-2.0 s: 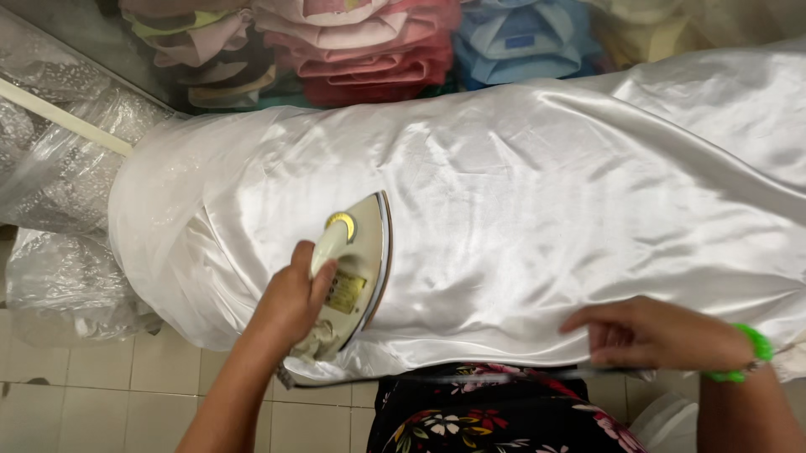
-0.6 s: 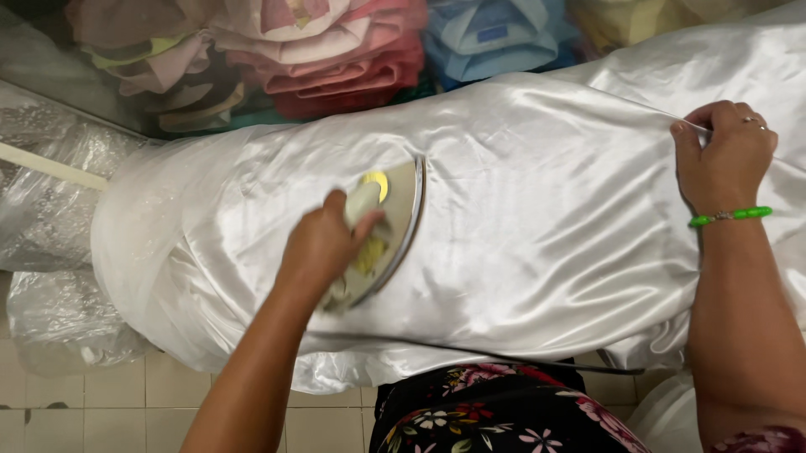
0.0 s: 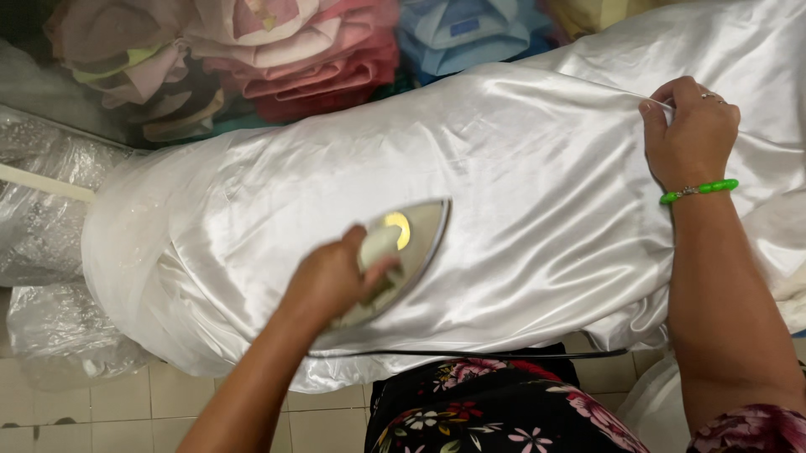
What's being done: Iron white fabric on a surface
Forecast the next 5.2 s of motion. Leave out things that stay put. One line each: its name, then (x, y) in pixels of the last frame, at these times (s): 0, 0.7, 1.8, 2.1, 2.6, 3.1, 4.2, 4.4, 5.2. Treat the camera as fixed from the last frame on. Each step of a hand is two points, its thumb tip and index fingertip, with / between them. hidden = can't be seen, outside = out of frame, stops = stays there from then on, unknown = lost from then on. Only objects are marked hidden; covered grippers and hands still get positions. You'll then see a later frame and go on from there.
cream electric iron: (389, 262) (409, 168) (501, 250) (434, 224) (240, 232) (225, 271) (232, 248) (286, 312) (282, 218)
white satin dress: (460, 208) (471, 222) (460, 192) (497, 216) (415, 221) stops
left hand: (398, 261)/(371, 246) (428, 135)/(395, 130) (529, 258)/(493, 233) (453, 210)/(420, 195) (223, 194)/(206, 210) (207, 239)/(192, 253) (220, 213)/(201, 221) (281, 297)/(261, 296) (276, 179)/(249, 177)

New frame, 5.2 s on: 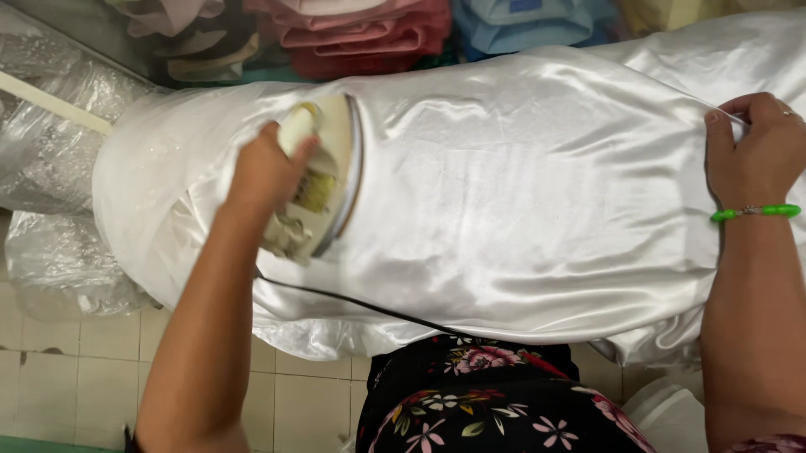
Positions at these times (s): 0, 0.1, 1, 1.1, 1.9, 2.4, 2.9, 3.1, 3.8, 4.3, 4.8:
cream electric iron: (312, 179) (335, 222) (353, 152) (368, 191) (407, 117) (458, 246) (472, 140) (498, 234) (302, 209) (290, 223) (381, 218)
white satin dress: (447, 201) (451, 200) (448, 201) (451, 200) (456, 203) (441, 181) (454, 236) (436, 170) (437, 204) (445, 203) (478, 207)
left hand: (313, 135)/(282, 130) (340, 192)/(313, 182) (363, 108)/(331, 104) (379, 163)/(350, 157) (427, 67)/(393, 72) (477, 260)/(448, 232) (501, 119)/(469, 101) (531, 248)/(515, 215) (300, 173)/(264, 163) (285, 185)/(250, 181) (394, 188)/(368, 185)

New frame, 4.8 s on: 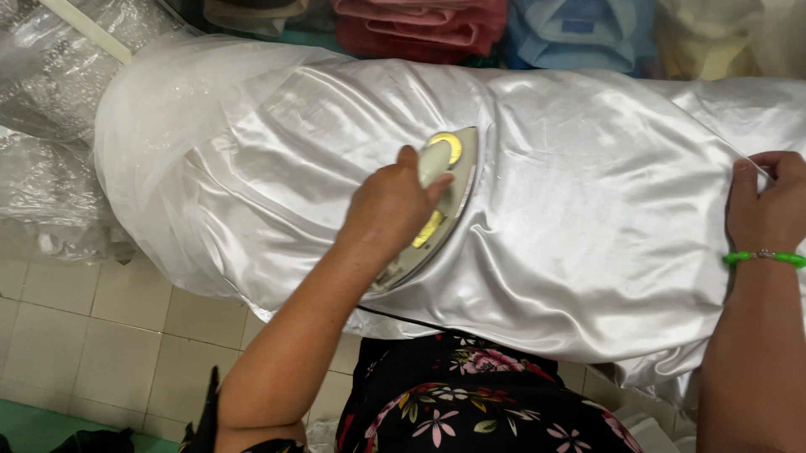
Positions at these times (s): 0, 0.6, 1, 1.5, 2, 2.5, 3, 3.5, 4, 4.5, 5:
cream electric iron: (426, 204) (243, 190) (366, 211) (376, 207) (280, 160) (282, 137) (411, 91) (378, 232) (528, 135) (498, 252) (565, 157)
white satin dress: (497, 214) (457, 211) (449, 215) (341, 207) (376, 228) (379, 219) (396, 208) (418, 145) (421, 202) (412, 192) (427, 202)
left hand: (449, 175)/(415, 169) (226, 142)/(211, 159) (350, 167)/(347, 175) (233, 201)/(208, 200) (224, 208)/(226, 214) (220, 212)/(225, 217) (218, 215)/(224, 218) (259, 245)/(257, 254) (239, 254)/(242, 261) (178, 284)/(172, 288) (201, 281)/(202, 285)
right hand: (745, 161)/(755, 163) (743, 163)/(753, 163) (550, 166)/(549, 155) (358, 194)/(395, 177) (256, 154)/(266, 123) (283, 114)/(270, 90) (426, 60)/(427, 35) (399, 233)/(383, 193) (556, 121)/(556, 86) (532, 269)/(510, 231) (587, 142)/(596, 128)

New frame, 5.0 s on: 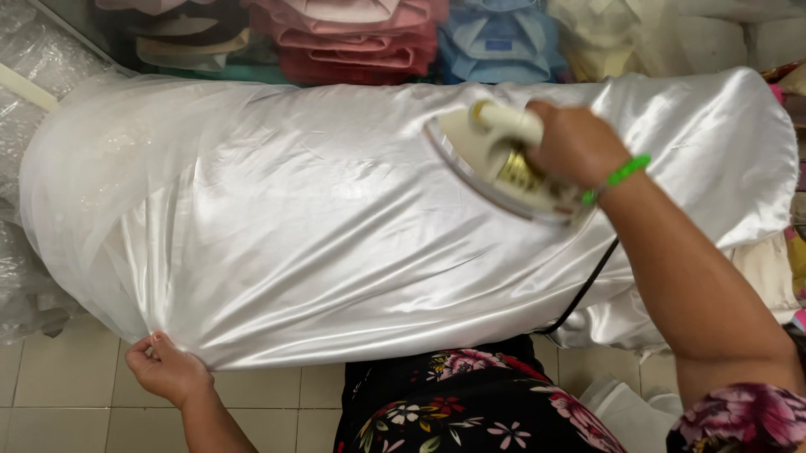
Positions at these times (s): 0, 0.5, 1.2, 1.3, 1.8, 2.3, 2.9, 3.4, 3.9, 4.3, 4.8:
cream electric iron: (504, 161) (474, 129) (438, 198) (452, 210) (566, 168) (551, 177) (517, 249) (458, 168) (419, 261) (342, 226) (369, 265)
white satin dress: (384, 220) (375, 219) (349, 221) (350, 218) (387, 219) (375, 217) (375, 219) (357, 218) (360, 209) (362, 160) (357, 191)
left hand: (154, 337)/(156, 341) (219, 257)/(187, 250) (258, 190)/(208, 194) (259, 196)/(220, 198) (171, 196)/(171, 205) (129, 217)/(120, 217) (353, 300)/(356, 289) (346, 307)/(353, 310) (339, 299)/(343, 310) stops
right hand: (519, 146)/(524, 133) (504, 119)/(487, 103) (461, 197)/(438, 162) (485, 212)/(459, 172) (601, 168)/(595, 143) (579, 174)/(569, 148) (548, 264)/(515, 233) (486, 158)/(470, 139) (459, 274)/(426, 239) (367, 223)/(351, 188) (401, 271)/(383, 236)

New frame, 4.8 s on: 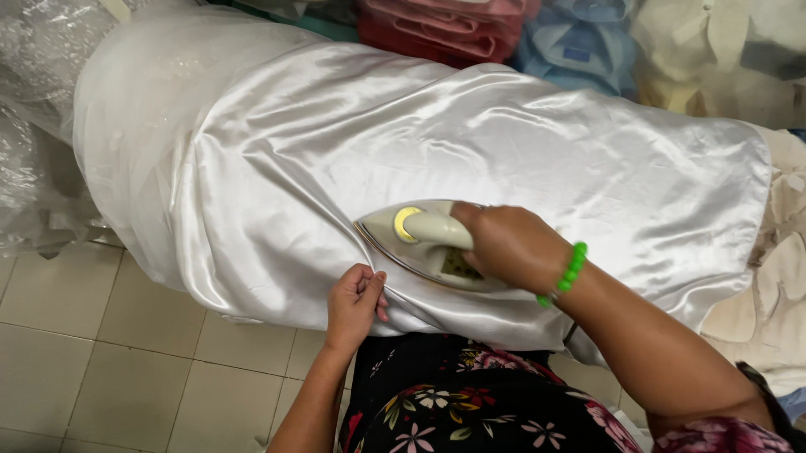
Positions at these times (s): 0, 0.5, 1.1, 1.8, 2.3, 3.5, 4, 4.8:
cream electric iron: (436, 244) (353, 172) (410, 147) (592, 140) (571, 295) (575, 201) (667, 238) (681, 172)
white satin dress: (416, 170) (424, 246) (429, 233) (437, 205) (442, 194) (426, 197) (392, 179) (440, 175)
left hand: (381, 274)/(381, 282) (378, 276)/(376, 285) (380, 275)/(371, 291) (384, 267)/(377, 283) (360, 210)/(354, 215) (289, 152)/(284, 158) (202, 93)/(199, 95) (448, 276)/(410, 224)
right hand: (470, 257)/(454, 218) (369, 169)/(367, 140) (426, 132)/(420, 113) (624, 127)/(625, 107) (618, 325)/(599, 276) (620, 208)/(593, 186) (724, 253)/(710, 227) (722, 178)/(723, 157)

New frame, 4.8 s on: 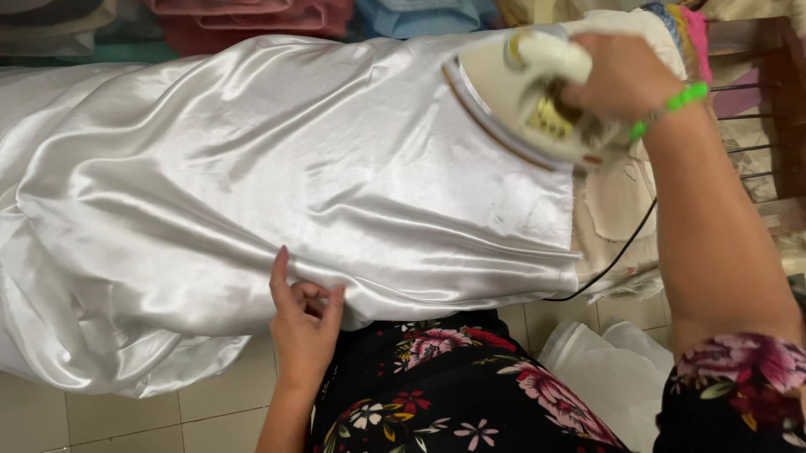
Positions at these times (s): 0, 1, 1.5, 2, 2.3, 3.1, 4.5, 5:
cream electric iron: (535, 98) (534, 92) (569, 268) (574, 257) (558, 130) (566, 224) (431, 150) (386, 262)
white satin dress: (290, 189) (349, 184) (306, 187) (324, 181) (338, 176) (304, 194) (267, 215) (257, 212)
left hand: (338, 290)/(279, 251) (339, 193)/(335, 171) (422, 136)/(417, 120) unknown
right hand: (571, 94)/(569, 70) (563, 85)/(586, 89) (611, 295)/(600, 276) (616, 276)/(613, 255) (599, 126)/(599, 96) (602, 224)/(602, 206) (472, 141)/(461, 122) (422, 278)/(402, 254)

